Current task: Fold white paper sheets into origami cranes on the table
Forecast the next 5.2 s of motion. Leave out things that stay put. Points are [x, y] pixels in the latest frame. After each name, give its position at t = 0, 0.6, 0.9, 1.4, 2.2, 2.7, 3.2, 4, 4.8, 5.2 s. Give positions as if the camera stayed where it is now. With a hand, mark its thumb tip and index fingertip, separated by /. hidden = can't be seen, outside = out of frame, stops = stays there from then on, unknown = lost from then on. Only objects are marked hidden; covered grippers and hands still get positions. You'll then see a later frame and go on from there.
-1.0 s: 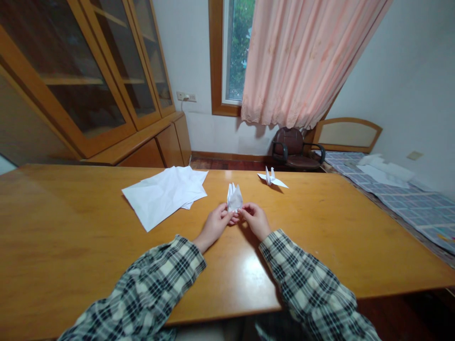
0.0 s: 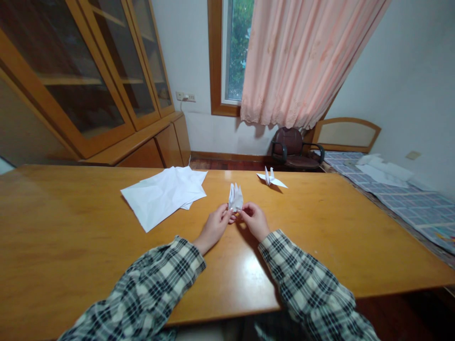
partly folded white paper crane: [235, 200] [234, 199] [235, 201] [236, 202] [234, 206] [232, 207] [236, 202] [232, 209] [236, 218] [237, 219]
left hand: [233, 211]/[235, 211] [233, 210]/[235, 210] [236, 213]/[236, 211] [236, 214]/[237, 213] [235, 213]/[237, 210] [234, 211]/[236, 207] [236, 213]/[237, 215] [233, 209]/[234, 215] [239, 216]/[239, 222] [239, 217]/[239, 224]
right hand: [238, 210]/[241, 212] [238, 210]/[239, 210] [240, 208]/[240, 208] [240, 209]/[240, 208] [242, 213]/[235, 213] [242, 216]/[235, 217] [240, 209]/[239, 207] [234, 214]/[239, 220] [238, 209]/[242, 222] [239, 210]/[242, 222]

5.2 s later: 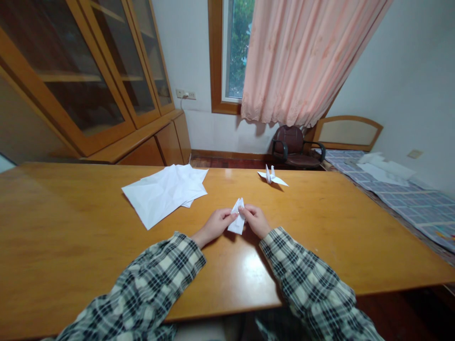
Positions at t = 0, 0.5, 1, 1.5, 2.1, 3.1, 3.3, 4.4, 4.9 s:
partly folded white paper crane: [237, 217] [240, 221] [233, 203] stops
left hand: [239, 214]/[240, 222] [241, 218]/[241, 226] [231, 204]/[234, 206] [231, 204]/[234, 206] [235, 208]/[237, 208] [239, 214]/[236, 211] [236, 209]/[236, 211] stops
right hand: [239, 208]/[243, 219] [244, 203]/[247, 215] [239, 207]/[237, 210] [235, 211]/[235, 212] [237, 209]/[239, 214] [238, 211]/[241, 216] [237, 210]/[242, 216] [239, 206]/[237, 210] [239, 206]/[237, 208]

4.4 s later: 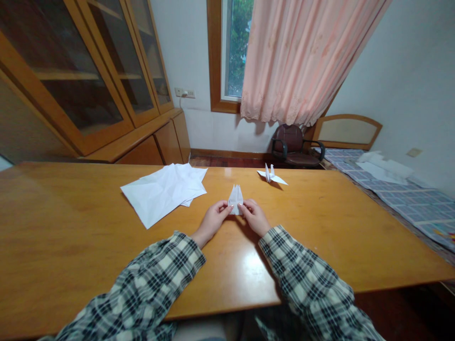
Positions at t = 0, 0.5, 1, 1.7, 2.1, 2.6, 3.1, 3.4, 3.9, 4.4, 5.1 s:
partly folded white paper crane: [235, 202] [235, 201] [235, 201] [235, 203] [237, 205] [241, 212] [243, 216] [241, 218] [242, 219] [241, 218] [234, 201]
left hand: [234, 207]/[235, 208] [233, 206]/[234, 208] [233, 206]/[233, 208] [235, 208]/[234, 203] [237, 212]/[238, 208] [240, 215]/[239, 210] [242, 221]/[241, 229] [241, 223]/[237, 231] [242, 222]/[240, 228] [243, 221]/[242, 225] [235, 208]/[237, 207]
right hand: [239, 205]/[236, 209] [238, 205]/[237, 207] [238, 205]/[240, 207] [239, 206]/[241, 208] [238, 207]/[240, 210] [239, 207]/[240, 214] [242, 204]/[242, 209] [242, 204]/[243, 210] [244, 202]/[247, 213] [246, 200]/[249, 211] [237, 207]/[241, 215]

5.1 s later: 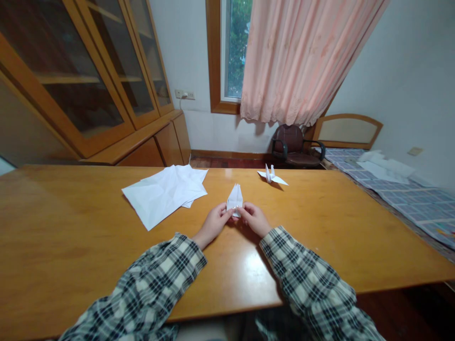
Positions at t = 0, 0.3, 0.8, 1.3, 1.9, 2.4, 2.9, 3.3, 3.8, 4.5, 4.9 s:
partly folded white paper crane: [235, 202] [237, 201] [238, 201] [235, 199] [236, 199] [236, 199] [237, 206] [236, 208] [237, 210] [238, 213] [239, 215]
left hand: [236, 209]/[238, 208] [236, 209]/[239, 209] [236, 211]/[239, 211] [234, 208]/[236, 208] [235, 210]/[237, 209] [235, 209]/[236, 210] [237, 212]/[239, 214] [236, 210]/[237, 218] stops

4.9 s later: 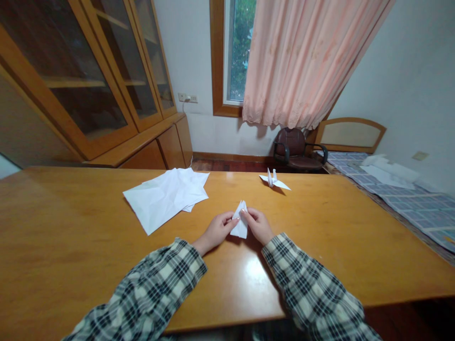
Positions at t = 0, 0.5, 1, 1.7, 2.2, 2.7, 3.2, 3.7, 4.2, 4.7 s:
partly folded white paper crane: [240, 221] [242, 225] [240, 211] [237, 208] stops
left hand: [240, 220]/[241, 223] [242, 225]/[242, 228] [239, 220]/[239, 221] [238, 217]/[238, 215] stops
right hand: [242, 212]/[243, 222] [246, 208]/[247, 219] [252, 204]/[251, 205] [245, 210]/[246, 207] [243, 212]/[242, 209] [244, 212]/[243, 210] [244, 214]/[242, 211] [244, 217]/[240, 215] [243, 218]/[239, 217] [244, 218]/[236, 213]

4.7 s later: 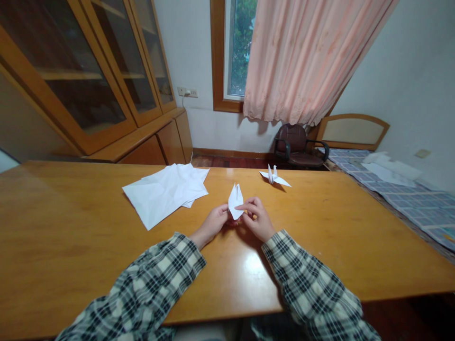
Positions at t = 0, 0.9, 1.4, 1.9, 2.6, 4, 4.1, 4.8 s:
right hand: [244, 214]/[236, 209] [244, 213]/[236, 211] [243, 212]/[235, 210] [243, 212]/[235, 210] [243, 215]/[234, 213] [241, 207]/[245, 206] [241, 207]/[243, 210] [240, 207]/[244, 218]

